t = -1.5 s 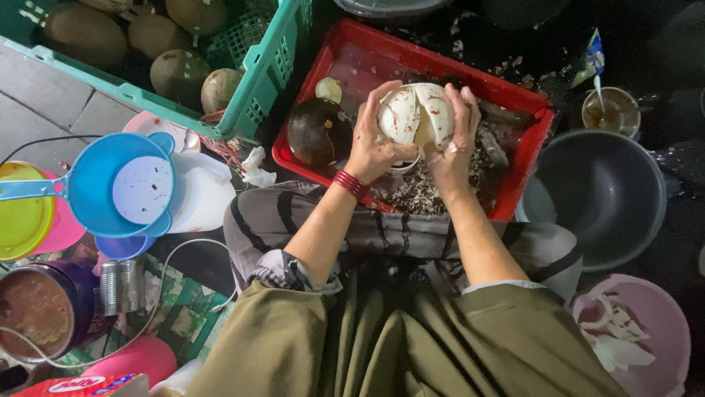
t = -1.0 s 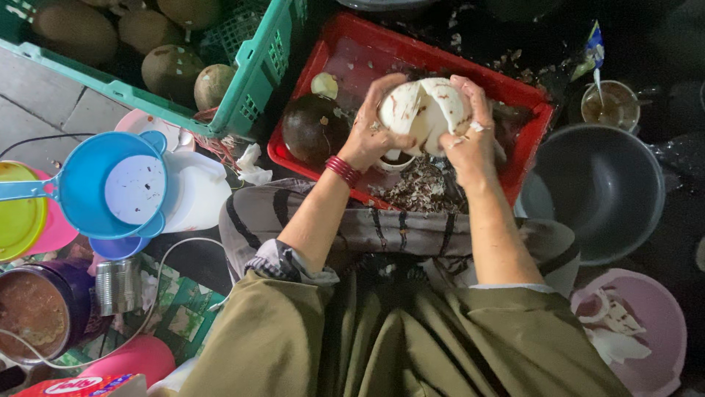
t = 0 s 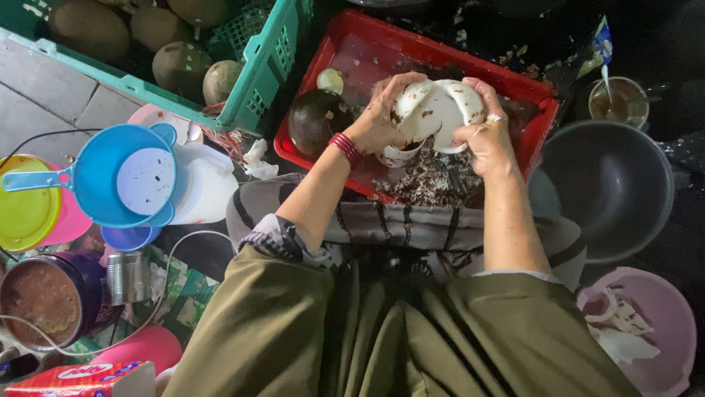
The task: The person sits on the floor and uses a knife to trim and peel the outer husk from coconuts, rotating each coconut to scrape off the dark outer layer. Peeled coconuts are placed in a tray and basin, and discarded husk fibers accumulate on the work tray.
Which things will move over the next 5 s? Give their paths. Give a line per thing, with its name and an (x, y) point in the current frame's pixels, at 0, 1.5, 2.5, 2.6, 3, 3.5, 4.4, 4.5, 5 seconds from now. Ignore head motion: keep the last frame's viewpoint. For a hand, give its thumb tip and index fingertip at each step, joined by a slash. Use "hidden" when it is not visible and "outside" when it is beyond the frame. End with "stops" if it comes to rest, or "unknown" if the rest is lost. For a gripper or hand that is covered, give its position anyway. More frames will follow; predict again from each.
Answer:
white coconut flesh: (437, 115) (420, 101) (434, 119) (428, 122) (434, 124) outside outside outside outside
left hand: (406, 141)/(422, 79) (404, 118)/(387, 90) (420, 129)/(404, 109) (421, 133)/(407, 114) (405, 142)/(404, 110) outside outside outside outside
right hand: (455, 135)/(465, 82) (459, 101)/(473, 87) (446, 125)/(457, 87) (444, 129)/(454, 87) (460, 132)/(455, 93) outside outside outside outside

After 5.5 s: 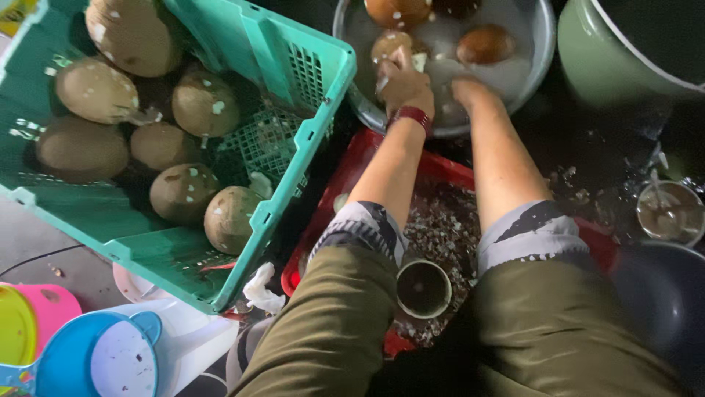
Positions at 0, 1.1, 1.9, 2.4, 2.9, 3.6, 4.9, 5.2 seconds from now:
white coconut flesh: (443, 79) (444, 74) (455, 73) (483, 67) (466, 81) (463, 81) (525, 242) (660, 357)
left hand: (416, 86)/(409, 80) (418, 76)/(395, 68) (409, 88)/(401, 92) (421, 81)/(413, 78) (419, 90)/(402, 84) (417, 73)/(397, 68) (454, 157)/(458, 151) (538, 221)/(528, 188)
right hand: (443, 67)/(450, 70) (457, 68)/(461, 38) (469, 70)/(475, 41) (485, 54)/(532, 22) (470, 62)/(495, 30) (472, 64)/(476, 55) (507, 195)/(517, 159) (564, 229)/(548, 207)

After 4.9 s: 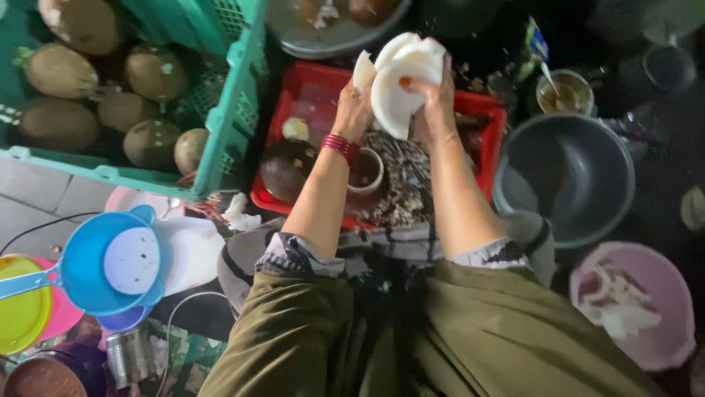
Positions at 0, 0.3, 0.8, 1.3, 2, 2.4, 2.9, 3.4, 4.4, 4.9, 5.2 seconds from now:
white coconut flesh: (401, 79) (460, 104) (586, 237) (626, 316) (623, 297) stops
tan coconut with white patches: (317, 9) (317, 9) (317, 9) (317, 9) (317, 9) (317, 9) (317, 9) (317, 9) (319, 9) outside outside
dark brown coconut: (289, 170) (289, 170) (289, 170) (289, 170) (289, 170) (293, 171) (316, 159) (301, 163) hidden hidden hidden
metal peeler: hidden hidden hidden hidden hidden hidden (400, 146) (406, 138) (413, 137) (408, 134) (405, 137)
left hand: (375, 76)/(380, 74) (441, 101)/(434, 84) (370, 130)/(374, 120) (330, 134)/(334, 120) (285, 139)/(279, 124) (285, 150)/(263, 136) (334, 185)/(305, 135) (325, 161)/(297, 130) (331, 9)/(301, 3) outside (262, 1)/outside
right hand: (412, 84)/(415, 57) (465, 106)/(452, 94) (593, 232)/(579, 226) (623, 250)/(610, 250) (423, 180)/(415, 158) (428, 180)/(428, 150) (388, 165)/(397, 149) (395, 158)/(400, 153) (406, 158)/(408, 146) (401, 155)/(407, 145) (399, 158)/(406, 143)

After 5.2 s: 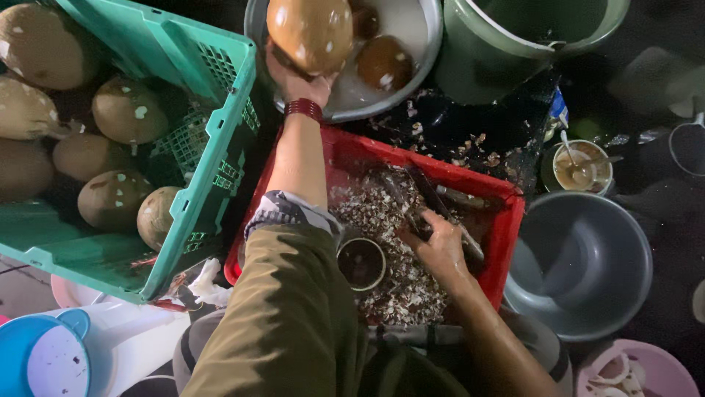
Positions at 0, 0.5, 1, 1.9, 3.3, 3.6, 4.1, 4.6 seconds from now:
tan coconut with white patches: (311, 31) (314, 35) (348, 135) (366, 252) (367, 262) (366, 256) (365, 250) (361, 250)
dark-bladed knife: (443, 210) (443, 210) (443, 210) (443, 210) (420, 197) (402, 225) (384, 247) (382, 249)
metal peeler: (408, 207) (404, 203) (420, 185) hidden hidden hidden hidden hidden
left hand: (263, 39)/(294, 21) (259, 34)/(300, 16) (313, 132)/(309, 94) (359, 233)/(339, 205) (376, 267)/(338, 204) (368, 272)/(352, 197) stops
right hand: (398, 231)/(408, 212) (401, 226)/(411, 214) (423, 201)/(410, 191) (406, 234)/(403, 219) (417, 221)/(411, 198) (403, 247)/(399, 217) (374, 265)/(387, 194) (368, 264)/(377, 206)

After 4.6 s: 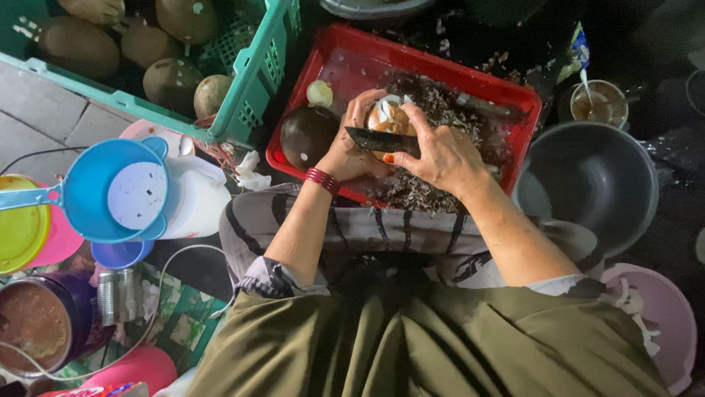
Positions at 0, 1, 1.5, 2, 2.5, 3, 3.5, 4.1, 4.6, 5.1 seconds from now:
dark-bladed knife: (405, 144) (401, 142) (408, 149) (399, 143) (400, 138) (398, 126) (400, 130) (418, 114) (418, 118) (417, 120)
left hand: (388, 171)/(383, 93) (391, 166)/(378, 92) (386, 173)/(375, 96) (392, 167)/(362, 93) (390, 173)/(373, 101) (394, 166)/(367, 102) (398, 168)/(373, 103) (404, 159)/(366, 103) (407, 157)/(361, 104) (401, 156)/(360, 102)
right hand: (392, 157)/(405, 100) (387, 153)/(407, 99) (391, 163)/(408, 97) (383, 152)/(407, 101) (384, 150)/(403, 107) (391, 141)/(404, 127) (387, 136)/(403, 116) (410, 125)/(415, 107) (407, 128)/(412, 102) (404, 131)/(409, 103)

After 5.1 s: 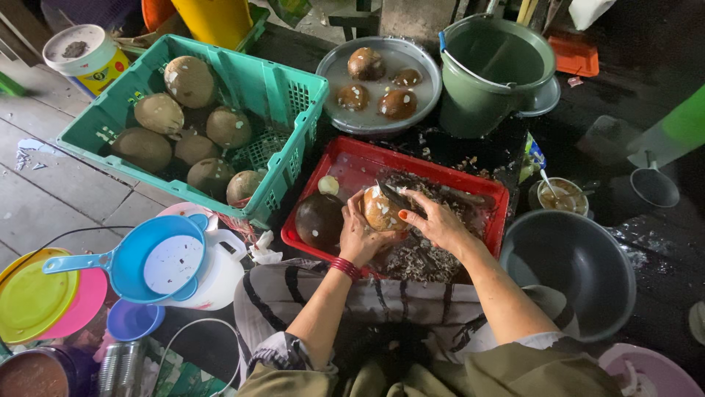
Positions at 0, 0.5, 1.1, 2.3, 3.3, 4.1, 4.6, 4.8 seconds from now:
dark-bladed knife: (410, 204) (407, 203) (404, 204) (401, 208) (430, 197) (402, 218) (397, 219) (394, 214)
left hand: (397, 235)/(361, 190) (398, 235)/(361, 190) (399, 236)/(359, 193) (394, 236)/(355, 192) (398, 247)/(367, 180) (378, 228)/(376, 184) (398, 245)/(367, 190) (400, 234)/(368, 189)
right hand: (399, 213)/(402, 191) (397, 213)/(399, 192) (397, 215)/(400, 194) (393, 216)/(397, 191) (427, 198)/(420, 184) (392, 228)/(399, 191) stops

